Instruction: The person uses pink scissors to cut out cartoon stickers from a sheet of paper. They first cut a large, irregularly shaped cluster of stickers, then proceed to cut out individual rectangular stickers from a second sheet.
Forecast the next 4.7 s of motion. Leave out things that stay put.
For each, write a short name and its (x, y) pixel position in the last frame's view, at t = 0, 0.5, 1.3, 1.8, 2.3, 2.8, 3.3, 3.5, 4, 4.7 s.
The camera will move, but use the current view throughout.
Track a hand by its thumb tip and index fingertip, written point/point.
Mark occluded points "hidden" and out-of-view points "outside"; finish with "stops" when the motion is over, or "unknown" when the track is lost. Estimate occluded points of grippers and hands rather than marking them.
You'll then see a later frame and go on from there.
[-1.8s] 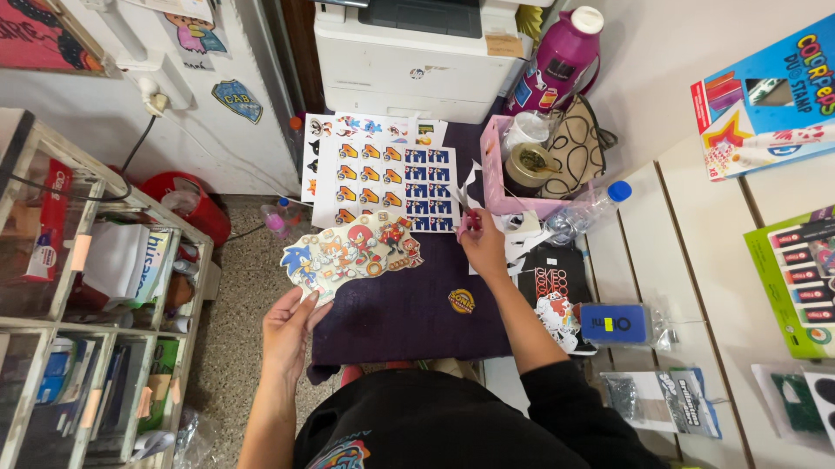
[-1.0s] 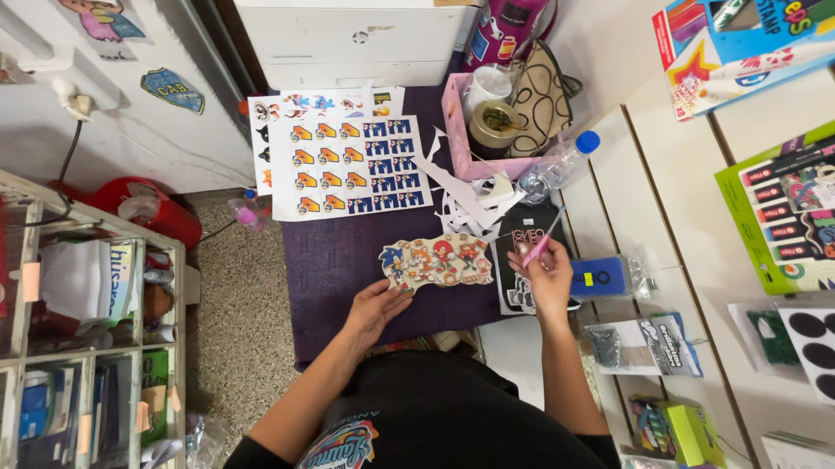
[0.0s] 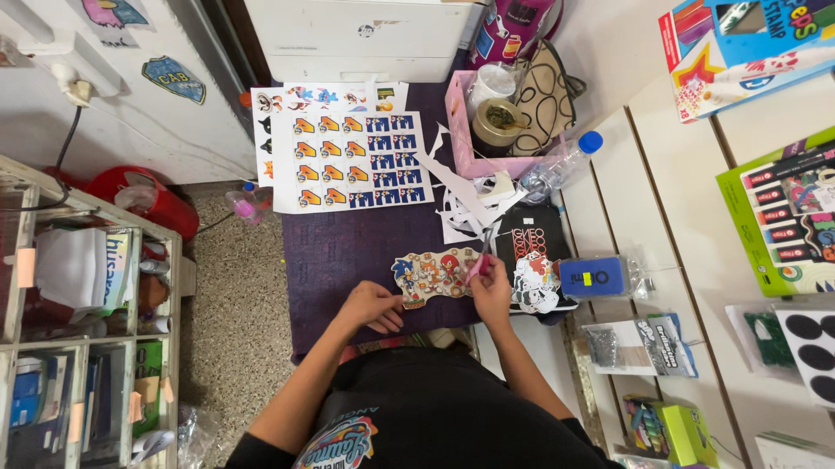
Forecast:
pink scissors: (480, 258) (479, 257) (456, 259) (437, 256) (450, 280) (475, 292) (457, 286) (413, 303) (399, 295) (431, 274)
irregular cartoon sticker cluster: (438, 275) (438, 275) (438, 275) (428, 276) (428, 265) (468, 281) (456, 276) (457, 287) (451, 304) (451, 304)
sheet of blue E and orange 4 stickers: (352, 162) (351, 160) (288, 161) (234, 173) (264, 167) (266, 159) (259, 164) stops
small round yellow sticker: (439, 271) (439, 271) (439, 271) (439, 271) (439, 271) (439, 271) (439, 271) (429, 274) (403, 281) (416, 275)
left hand: (408, 301)/(402, 310) (298, 184)/(234, 187) (253, 232)/(246, 223) (233, 257)/(235, 261) (250, 252)/(251, 255) (255, 245)/(255, 247) (248, 251)/(247, 253) stops
right hand: (469, 274)/(482, 253) (472, 273)/(483, 253) (449, 271)/(454, 253) (441, 280)/(434, 244) (443, 297)/(454, 256) (455, 312)/(491, 296) (446, 299)/(482, 280) (396, 320)/(421, 283) (409, 301)/(404, 280) (429, 280)/(434, 265)

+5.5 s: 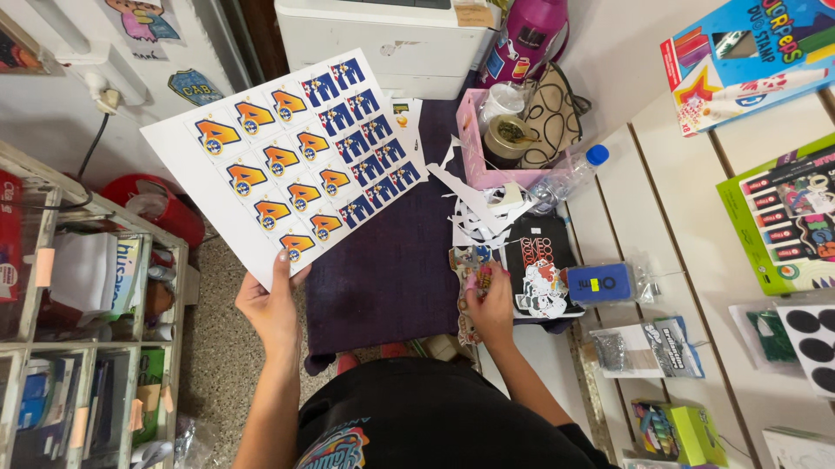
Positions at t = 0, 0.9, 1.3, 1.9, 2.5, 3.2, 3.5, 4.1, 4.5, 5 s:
pink scissors: (471, 278) (489, 219) (459, 180) (497, 160) (478, 171) (515, 160) (523, 151) (511, 147) (577, 158) (421, 280)
sheet of blue E and orange 4 stickers: (287, 160) (310, 115) (382, 93) (411, 127) (391, 141) (419, 123) (429, 126) (400, 155) (355, 135) (279, 93)
left hand: (283, 249)/(281, 251) (293, 217)/(289, 219) (367, 213)/(364, 210) (221, 218)/(296, 185) (303, 215)/(311, 189) (308, 215)/(309, 191) (323, 217)/(323, 191) (353, 235)/(359, 206) (347, 214)/(346, 196) (334, 168)/(320, 159)
right hand: (472, 280)/(489, 261) (479, 232)/(490, 213) (444, 177)/(457, 167) (476, 169)/(493, 146) (459, 177)/(475, 154) (493, 168)/(511, 147) (500, 162)/(518, 139) (489, 167)/(502, 138) (549, 161)/(572, 131) (411, 302)/(397, 286)

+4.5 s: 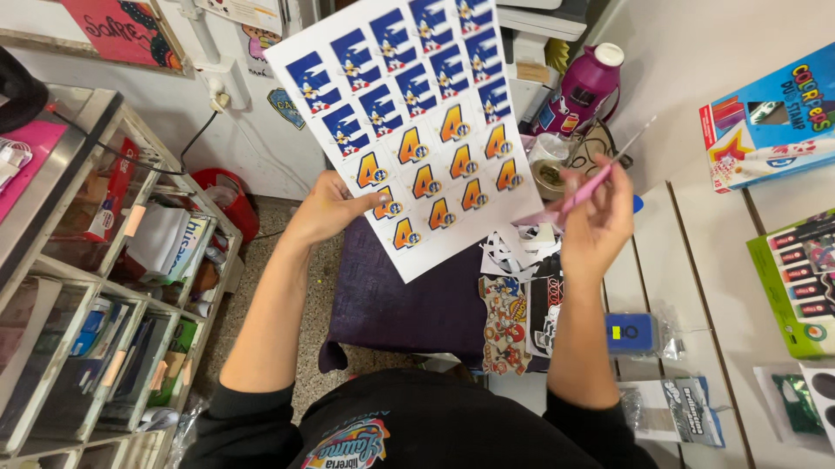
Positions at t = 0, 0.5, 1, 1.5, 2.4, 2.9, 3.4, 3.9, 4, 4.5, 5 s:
pink scissors: (600, 177) (443, 274) (451, 264) (452, 260) (461, 257) (463, 258) (459, 258) (470, 260) (470, 260) (479, 264) (472, 269)
sheet of blue E and orange 4 stickers: (411, 133) (360, 86) (369, 97) (372, 101) (375, 105) (379, 105) (372, 104) (398, 113) (398, 112) (413, 122) (400, 129)
left hand: (391, 197)/(394, 183) (389, 152)/(379, 144) (401, 179)/(391, 168) (402, 179)/(394, 169) (407, 186)/(399, 175) (409, 185)/(399, 174) (408, 187)/(396, 172) (421, 198)/(409, 182) (421, 198)/(409, 182) (429, 206)/(418, 190) (417, 208)/(410, 197)
right hand: (574, 177)/(598, 153) (431, 291)/(421, 276) (442, 276)/(430, 263) (441, 277)/(432, 264) (450, 274)/(437, 262) (453, 271)/(439, 259) (448, 275)/(440, 262) (458, 272)/(449, 261) (458, 272)/(449, 263) (470, 274)/(456, 263) (465, 278)/(445, 265)

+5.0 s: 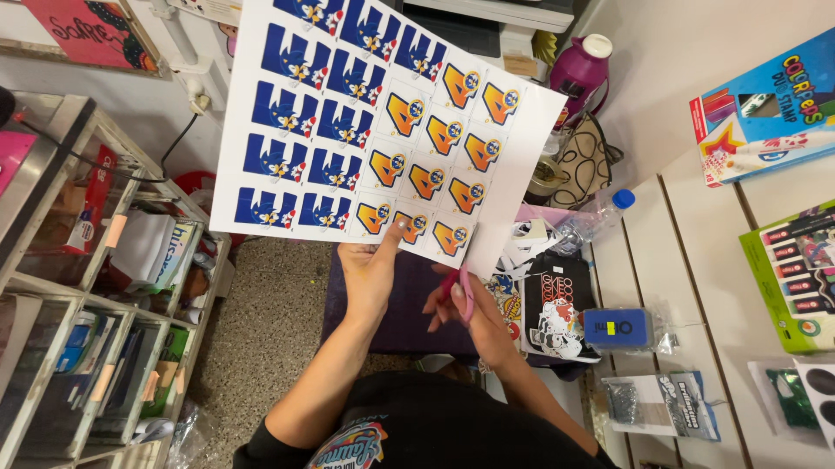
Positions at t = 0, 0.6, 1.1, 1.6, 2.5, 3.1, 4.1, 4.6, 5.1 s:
pink scissors: (462, 278) (466, 291) (486, 256) (485, 256) (500, 250) (508, 249) (535, 234) (543, 232) (550, 238)
sheet of blue E and orange 4 stickers: (382, 137) (340, 134) (389, 149) (393, 150) (409, 151) (417, 149) (436, 156) (442, 163) (444, 171)
left hand: (403, 217)/(396, 207) (385, 218)/(371, 202) (416, 226)/(409, 221) (420, 231)/(415, 222) (428, 233)/(421, 220) (432, 238)/(424, 221) (443, 247)/(437, 226) (444, 255)/(440, 235) (443, 265)/(439, 244)
right hand: (456, 287)/(435, 273) (461, 313)/(443, 282) (493, 271)/(468, 253) (478, 270)/(462, 265) (491, 262)/(478, 253) (500, 268)/(489, 252) (526, 250)/(512, 253) (529, 236)/(511, 236) (540, 250)/(527, 254)

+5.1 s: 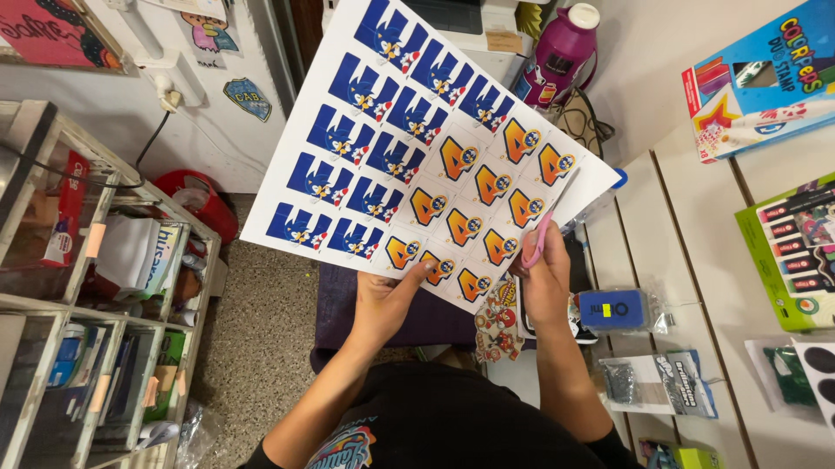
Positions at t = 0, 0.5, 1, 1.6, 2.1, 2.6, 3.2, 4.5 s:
pink scissors: (543, 227) (532, 223) (462, 244) (426, 285) (399, 294) (392, 292) (507, 223) (513, 176)
sheet of blue E and orange 4 stickers: (428, 163) (407, 175) (358, 226) (267, 222) (276, 227) (263, 230) (246, 217) (338, 175)
white paper strip: hidden hidden (447, 281) (414, 293) (398, 260) (380, 286) (484, 213) hidden
left hand: (432, 262)/(427, 240) (422, 274)/(413, 248) (384, 286)/(379, 282) (324, 289)/(309, 281) (330, 299)/(316, 287) (318, 301)/(304, 291) (306, 297)/(293, 283) (381, 264)/(358, 235)
right hand: (532, 240)/(519, 243) (525, 235)/(512, 226) (458, 236)/(454, 249) (401, 297)/(436, 266) (387, 309)/(391, 275) (385, 303)/(381, 281) (517, 242)/(501, 217) (471, 191)/(496, 170)

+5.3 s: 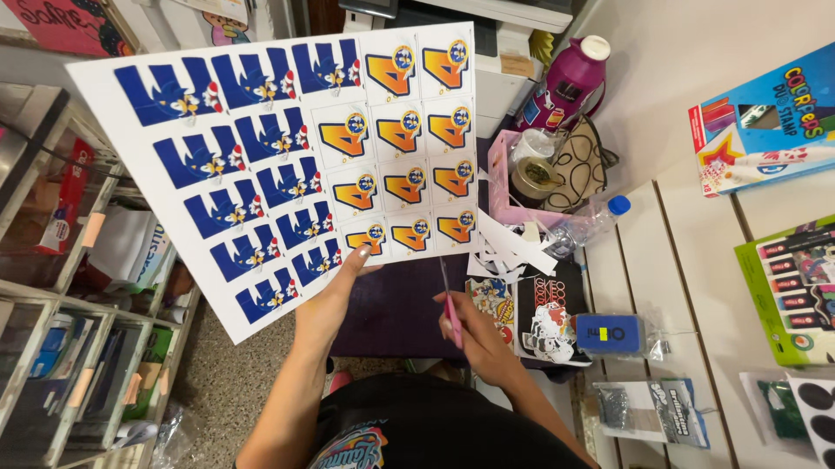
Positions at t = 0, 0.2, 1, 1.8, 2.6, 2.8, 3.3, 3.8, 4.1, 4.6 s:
pink scissors: (451, 306) (449, 309) (455, 303) (461, 307) (465, 309) (465, 305) (472, 300) (469, 298) (472, 281) (475, 292)
sheet of blue E and orange 4 stickers: (320, 169) (324, 175) (343, 179) (357, 190) (366, 193) (368, 192) (327, 183) (346, 189) (374, 196) (408, 208)
left hand: (368, 242)/(359, 235) (367, 255)/(343, 227) (385, 258)/(375, 251) (396, 269)/(383, 260) (398, 276)/(391, 266) (403, 278)/(393, 263) (368, 261)/(348, 235) (395, 264)/(369, 245) (406, 273)/(379, 257) (397, 276)/(383, 255)
right hand: (447, 321)/(435, 301) (444, 325)/(429, 306) (452, 320)/(434, 300) (456, 323)/(440, 304) (459, 321)/(444, 307) (459, 319)/(446, 306) (477, 324)/(447, 299) (480, 323)/(443, 308) (484, 300)/(447, 312) (472, 307)/(447, 303)

